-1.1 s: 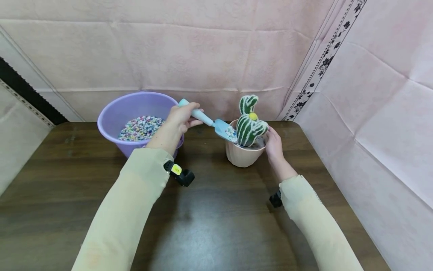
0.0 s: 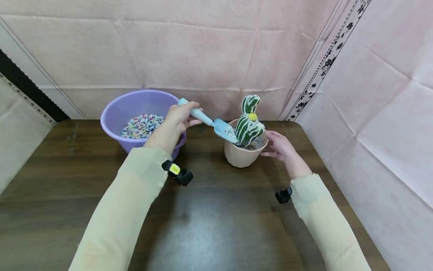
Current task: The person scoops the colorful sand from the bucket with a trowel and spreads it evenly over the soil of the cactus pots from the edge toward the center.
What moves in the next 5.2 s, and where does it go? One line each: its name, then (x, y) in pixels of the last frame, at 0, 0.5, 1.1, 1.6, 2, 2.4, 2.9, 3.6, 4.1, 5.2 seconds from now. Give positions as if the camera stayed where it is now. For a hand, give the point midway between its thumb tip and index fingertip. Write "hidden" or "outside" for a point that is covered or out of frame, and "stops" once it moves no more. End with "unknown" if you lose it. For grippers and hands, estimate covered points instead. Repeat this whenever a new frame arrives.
light blue trowel: (210, 123) (211, 124) (214, 123) (214, 118) (176, 95) (131, 96) (126, 120) (139, 125) hidden (141, 121)
left hand: (192, 103) (197, 103) (205, 102) (204, 95) (163, 73) (115, 74) (118, 102) (129, 108) unknown
right hand: (263, 131) (262, 131) (260, 132) (260, 132) (260, 134) (258, 133) (257, 133) stops

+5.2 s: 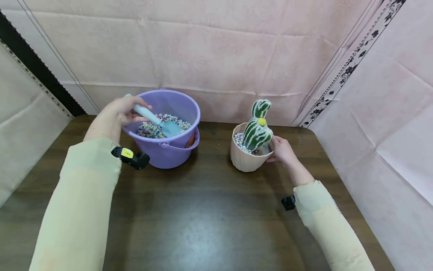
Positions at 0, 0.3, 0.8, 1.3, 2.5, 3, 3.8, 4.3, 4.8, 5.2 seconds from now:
light blue trowel: (157, 121) (158, 118) (153, 112) (148, 111) (176, 100) (194, 103) (220, 109) (228, 115) (230, 116) (234, 119)
beige pot with cactus: (251, 145) (250, 145) (251, 145) (251, 146) (251, 138) (252, 138) (263, 140) (266, 140) stops
left hand: (147, 103) (144, 100) (134, 95) (127, 94) (153, 81) (174, 85) (201, 92) (210, 98) (214, 100) (221, 103)
right hand: (268, 137) (268, 137) (268, 137) (268, 138) (269, 137) (271, 137) (281, 139) (285, 139) stops

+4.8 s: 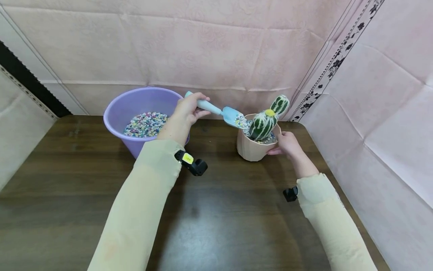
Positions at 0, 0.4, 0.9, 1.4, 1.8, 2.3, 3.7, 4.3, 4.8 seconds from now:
light blue trowel: (219, 112) (223, 115) (222, 115) (220, 115) (219, 117) (220, 115) (223, 116) (220, 105) (178, 88)
left hand: (203, 96) (209, 100) (209, 100) (207, 100) (205, 101) (208, 100) (216, 97) (212, 86) (161, 64)
right hand: (277, 135) (277, 135) (276, 135) (273, 134) (271, 133) (273, 134) (270, 132) (270, 131) (268, 128)

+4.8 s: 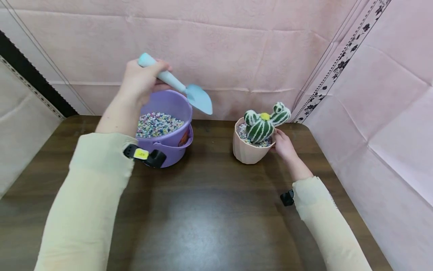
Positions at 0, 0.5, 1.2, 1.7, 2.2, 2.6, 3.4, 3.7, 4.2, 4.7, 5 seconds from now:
light blue trowel: (182, 89) (156, 98) (127, 109) (142, 121) (144, 120) (146, 114) (145, 107) (148, 103) (164, 100) (188, 99) (203, 102)

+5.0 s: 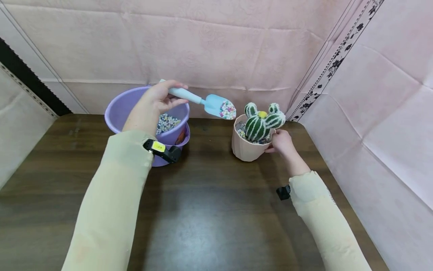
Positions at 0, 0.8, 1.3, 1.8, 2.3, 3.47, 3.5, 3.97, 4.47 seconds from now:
light blue trowel: (200, 101) (215, 112) (216, 115) (217, 115) (216, 117) (216, 113) (216, 113) (220, 106) (220, 104)
left hand: (183, 85) (199, 96) (201, 98) (203, 98) (202, 100) (202, 97) (203, 96) (211, 93) (214, 92)

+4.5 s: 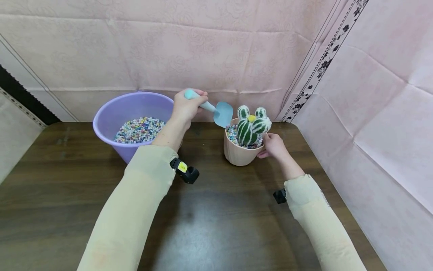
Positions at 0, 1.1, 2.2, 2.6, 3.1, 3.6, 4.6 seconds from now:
light blue trowel: (211, 108) (115, 122) (128, 129) (128, 126) (128, 123) (126, 118) (155, 103)
left hand: (204, 95) (110, 107) (119, 110) (116, 108) (111, 105) (104, 102) (132, 87)

